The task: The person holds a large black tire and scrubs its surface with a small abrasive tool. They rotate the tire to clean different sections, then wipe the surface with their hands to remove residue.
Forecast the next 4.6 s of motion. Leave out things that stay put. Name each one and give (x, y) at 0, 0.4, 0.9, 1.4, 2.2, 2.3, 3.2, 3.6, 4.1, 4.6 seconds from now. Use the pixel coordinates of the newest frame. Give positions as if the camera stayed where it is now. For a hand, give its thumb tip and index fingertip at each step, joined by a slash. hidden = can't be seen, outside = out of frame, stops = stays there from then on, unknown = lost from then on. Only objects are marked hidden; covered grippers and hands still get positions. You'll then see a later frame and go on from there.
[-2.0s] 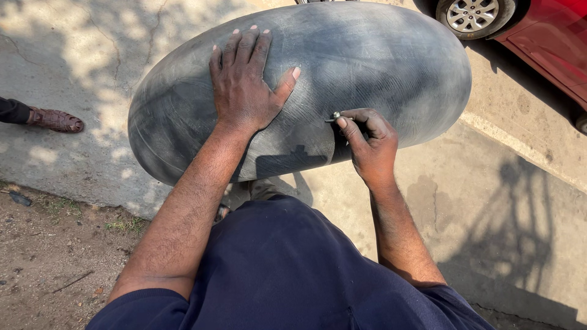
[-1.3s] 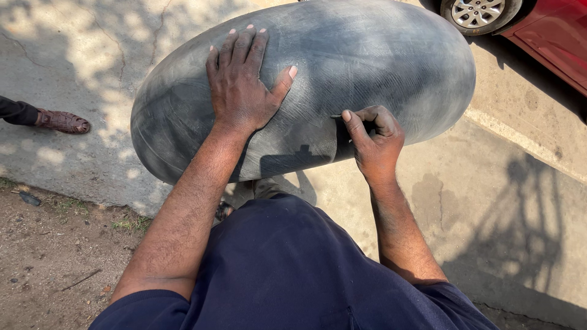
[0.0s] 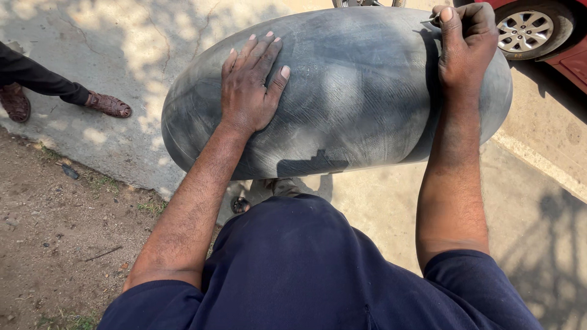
large black inflated inner tube: (336, 93) (353, 75) (386, 53) (428, 34) (505, 11) (536, 3) outside outside outside outside
small metal tool: (433, 18) outside outside outside outside outside outside outside outside outside
left hand: (289, 69)/(279, 41) (209, 77)/(184, 71) (325, 46)/(293, 15) (423, 50)/outside (482, 0)/outside outside outside outside outside outside
right hand: (448, 12)/(450, 18) outside outside outside outside outside outside outside outside outside

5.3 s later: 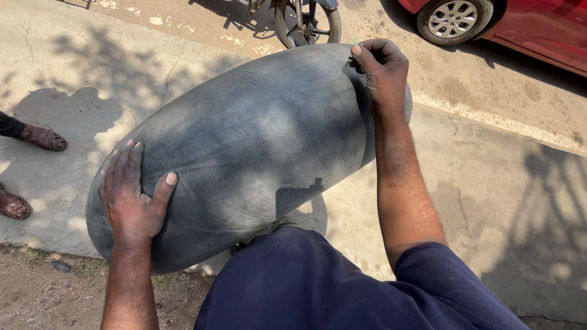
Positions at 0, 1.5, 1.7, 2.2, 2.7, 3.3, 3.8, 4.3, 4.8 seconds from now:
large black inflated inner tube: (249, 156) (253, 156) (254, 156) (256, 156) (258, 156) (270, 140) (298, 123) (304, 106) (260, 123)
left hand: (179, 175)/(139, 147) (183, 172)/(145, 144) (186, 170)/(148, 142) (198, 168)/(159, 139) (205, 166)/(165, 137) (243, 136)/(202, 106) (294, 129)/(268, 90) (208, 126)/(175, 104) (205, 89)/(170, 67)
right hand: (354, 48)/(359, 49) (345, 51)/(352, 52) (346, 49)/(354, 51) (346, 50)/(354, 52) (355, 48)/(361, 54) (269, 235)/(266, 236) (273, 151)/(264, 156) (280, 129)/(264, 131) (290, 117)/(273, 119)

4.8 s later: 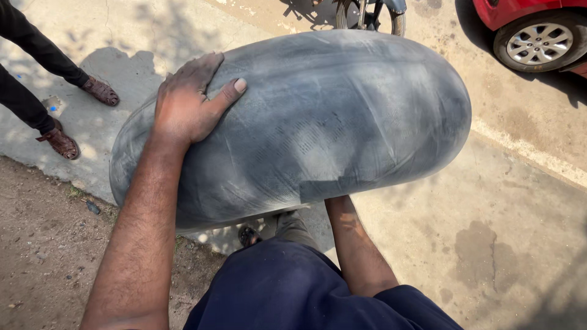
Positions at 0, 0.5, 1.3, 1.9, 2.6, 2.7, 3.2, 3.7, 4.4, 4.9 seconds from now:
large black inflated inner tube: (293, 126) (303, 121) (301, 128) (254, 140) (190, 166) (197, 161) (266, 118) (284, 114) (288, 106) (294, 93)
left hand: (242, 84)/(213, 55) (286, 75)/(258, 43) (278, 76)/(256, 44) (118, 96)/(100, 110) (99, 191)/(71, 185) (117, 182)/(85, 181) (192, 132)/(155, 125) (211, 129)/(172, 126) (225, 110)/(183, 109) (203, 147)/(193, 153)
right hand: (328, 124)/(310, 123) (287, 208)/(278, 209) (345, 52)/(350, 48) (303, 95)/(303, 83) (243, 79)/(234, 75) (254, 74)/(245, 68) (306, 101)/(296, 89) (322, 136)/(311, 123) (296, 186)/(275, 177) (340, 83)/(332, 69)

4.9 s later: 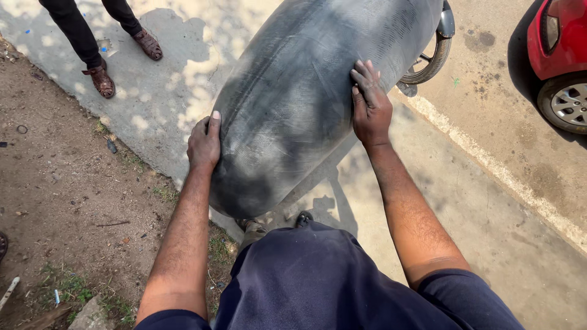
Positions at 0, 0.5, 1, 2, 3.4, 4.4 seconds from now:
large black inflated inner tube: (312, 87) (340, 112) (311, 121) (315, 101) (306, 112) (298, 112)
left hand: (216, 113)/(208, 119) (264, 123)/(270, 134) (250, 84)/(268, 90) (333, 77)/(315, 31) (307, 146)/(270, 111) (271, 72)/(239, 59)
right hand: (355, 88)/(350, 72) (397, 137)/(394, 131) (380, 129)/(375, 126) (355, 81)/(351, 69) (368, 106)/(368, 95) (341, 59)/(341, 51)

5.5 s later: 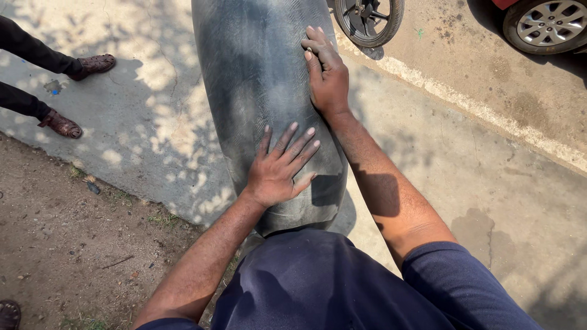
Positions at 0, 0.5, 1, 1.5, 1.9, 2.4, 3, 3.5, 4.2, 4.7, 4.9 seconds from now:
large black inflated inner tube: (271, 105) (274, 102) (275, 102) (276, 106) (271, 105) (276, 103) (275, 112) (273, 111) (275, 122) (274, 116) (274, 116)
small metal tool: hidden hidden hidden hidden hidden hidden hidden hidden (339, 124) (324, 97) (324, 95)
left hand: (315, 168)/(314, 133) (286, 143)/(246, 114) (285, 143)/(245, 113) (285, 141)/(246, 111) (286, 136)/(245, 105) (292, 126)/(255, 95) (285, 127)/(247, 95) (286, 123)/(249, 92) (286, 125)/(248, 94) (287, 129)/(249, 98) unknown
right hand: (307, 52)/(301, 41) (327, 83)/(326, 70) (304, 121)/(296, 110) (320, 132)/(316, 120) (323, 122)/(320, 108) (318, 129)/(315, 114) (310, 100)/(306, 87) (310, 121)/(307, 108) (338, 130)/(337, 125) (330, 99)/(329, 94) (328, 97)/(329, 92)

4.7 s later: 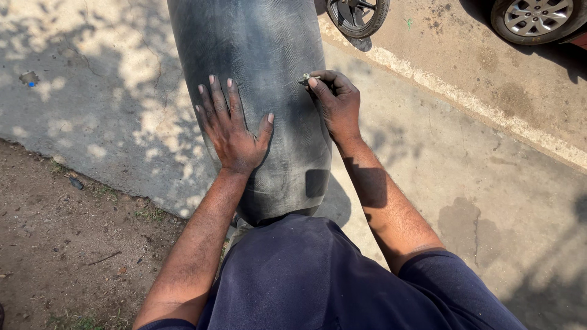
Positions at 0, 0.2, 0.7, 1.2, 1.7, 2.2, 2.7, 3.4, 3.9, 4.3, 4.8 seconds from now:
large black inflated inner tube: (257, 101) (257, 101) (257, 102) (257, 101) (258, 96) (257, 98) (259, 90) (262, 80) (260, 96) (260, 97) (259, 91)
right hand: (312, 82)/(312, 77) (311, 79)/(311, 75) (309, 79)/(312, 78) (311, 82)/(310, 77) (310, 82)/(308, 76) (310, 80)/(308, 76) (314, 72)/(313, 71) (318, 67)/(316, 62) (315, 74)/(313, 68) (318, 69)/(317, 64) (317, 68)/(317, 65)

